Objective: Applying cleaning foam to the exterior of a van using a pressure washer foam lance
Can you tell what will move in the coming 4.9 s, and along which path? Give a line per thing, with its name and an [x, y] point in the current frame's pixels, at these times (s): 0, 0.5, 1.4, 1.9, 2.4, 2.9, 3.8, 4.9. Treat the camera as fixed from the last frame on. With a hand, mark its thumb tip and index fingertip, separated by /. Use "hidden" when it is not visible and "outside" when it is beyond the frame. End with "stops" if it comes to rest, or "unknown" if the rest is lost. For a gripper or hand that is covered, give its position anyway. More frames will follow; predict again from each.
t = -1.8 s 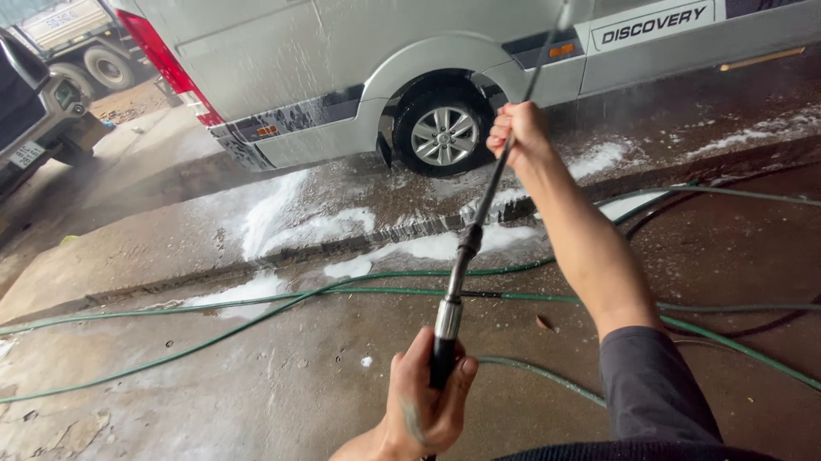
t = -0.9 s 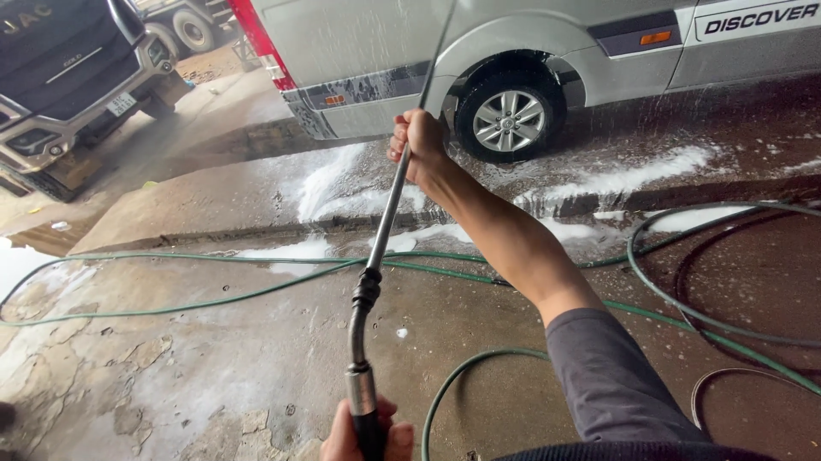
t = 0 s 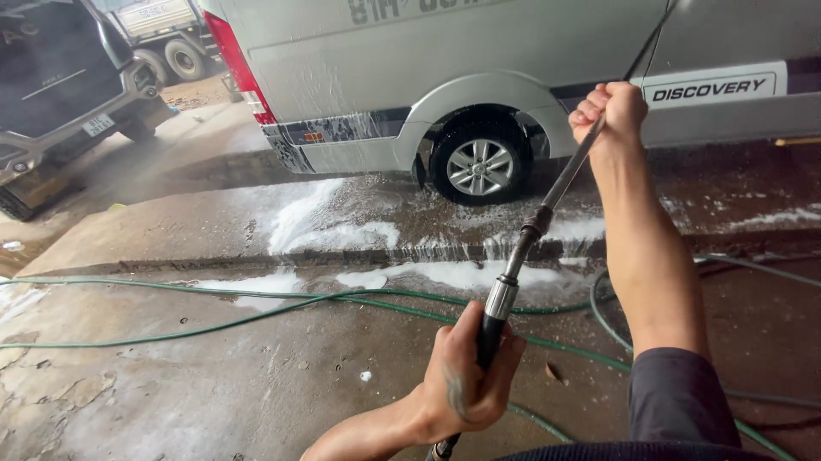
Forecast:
metal pressure washer lance: [554, 195] [449, 218] [284, 261] [391, 216] [304, 279] [270, 267] [235, 222] [200, 204]
left hand: [518, 341]/[493, 346] [440, 394]/[424, 398] outside [345, 375]/[339, 375] [250, 457]/outside [196, 386]/[200, 394] [133, 289]/[123, 296] [120, 232]/[114, 244]
right hand: [599, 94]/[608, 93] [476, 99]/[480, 95] [323, 133]/[318, 132] [467, 121]/[473, 117] [344, 206]/[340, 207] [299, 248]/[289, 251] [258, 225]/[247, 228] [222, 210]/[213, 211]

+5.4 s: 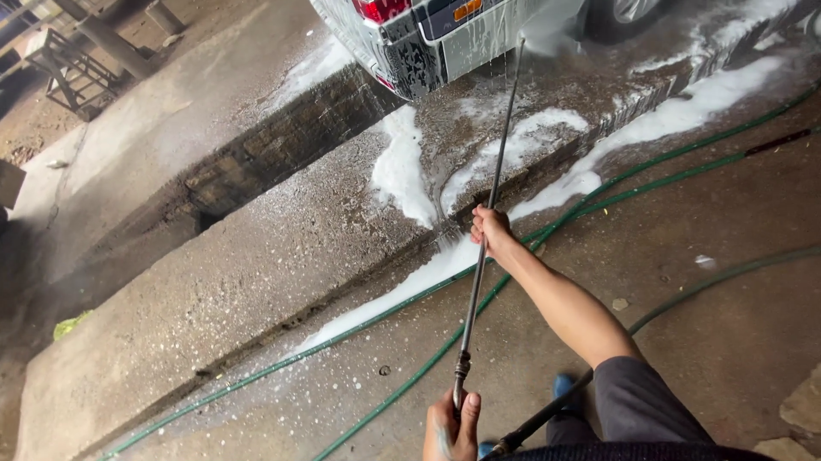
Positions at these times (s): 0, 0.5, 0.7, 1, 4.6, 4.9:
metal pressure washer lance: [490, 215] [535, 316] [576, 297] [598, 301] [625, 303] [673, 313]
left hand: [477, 394]/[466, 420] outside outside outside outside outside
right hand: [477, 211]/[474, 217] [507, 289]/[508, 300] [539, 274]/[547, 297] [559, 295]/[569, 301] [631, 323]/[634, 335] [652, 314]/[662, 330]

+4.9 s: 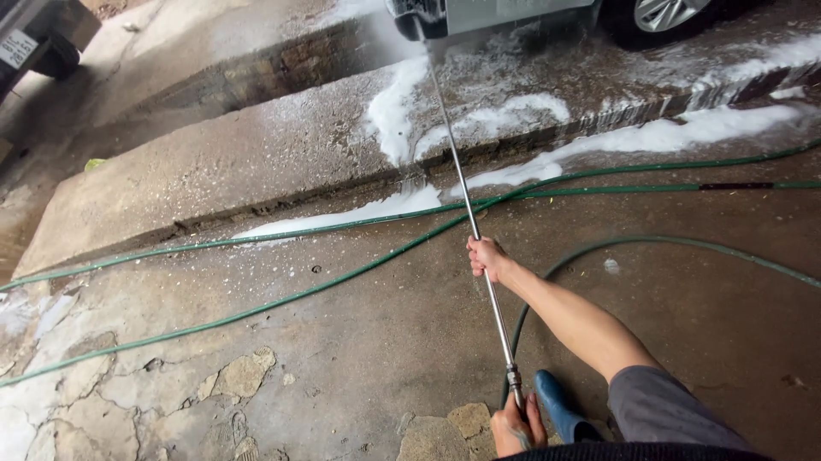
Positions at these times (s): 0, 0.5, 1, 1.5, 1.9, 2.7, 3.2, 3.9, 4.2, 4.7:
metal pressure washer lance: [473, 230] [602, 175] [666, 151] [536, 194] [697, 123] [622, 145] [616, 163] outside [685, 62] [540, 140]
left hand: [531, 394]/[528, 406] [638, 347]/[619, 366] [764, 319]/[717, 347] [739, 416]/[668, 430] outside/[796, 354] outside/[804, 434] outside outside outside outside
right hand: [470, 236]/[469, 247] [570, 176]/[576, 185] [610, 127]/[618, 128] [474, 149]/[480, 145] [610, 77]/[629, 75] [528, 86]/[544, 76] [533, 55]/[545, 57] outside outside outside

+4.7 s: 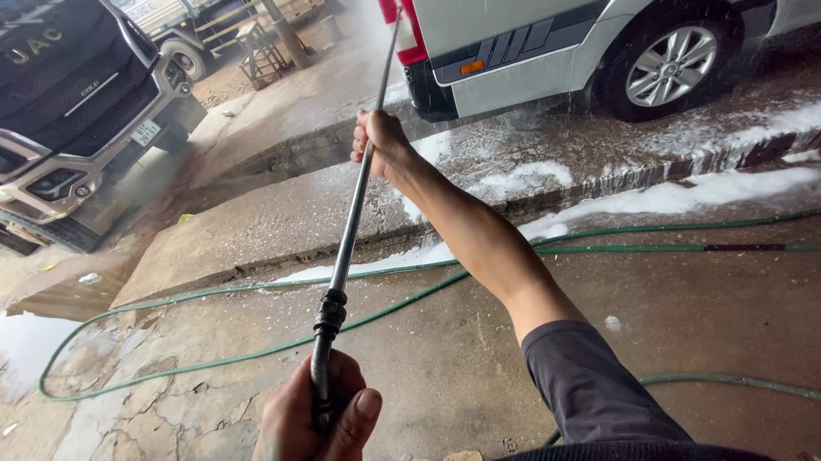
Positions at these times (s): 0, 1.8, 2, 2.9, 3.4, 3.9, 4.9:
metal pressure washer lance: [355, 211] [279, 136] [317, 109] [367, 79] [251, 127] [357, 100] outside
left hand: [377, 389]/[352, 410] [249, 359]/[226, 355] [258, 340]/[237, 337] [362, 299]/[345, 277] [256, 329]/[275, 329] unknown
right hand: [363, 118]/[358, 118] [317, 38]/[312, 50] outside outside [265, 29]/[257, 45] outside outside

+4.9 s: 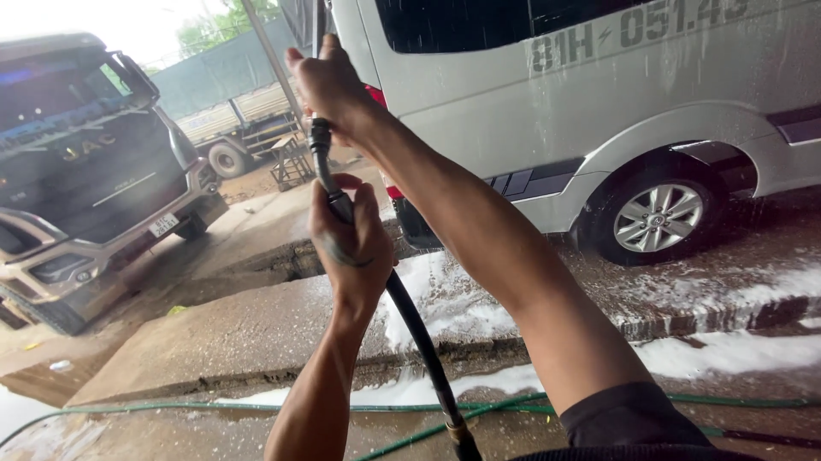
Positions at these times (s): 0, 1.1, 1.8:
metal pressure washer lance: [319, 115] outside outside
left hand: [360, 188]/[363, 191] outside outside

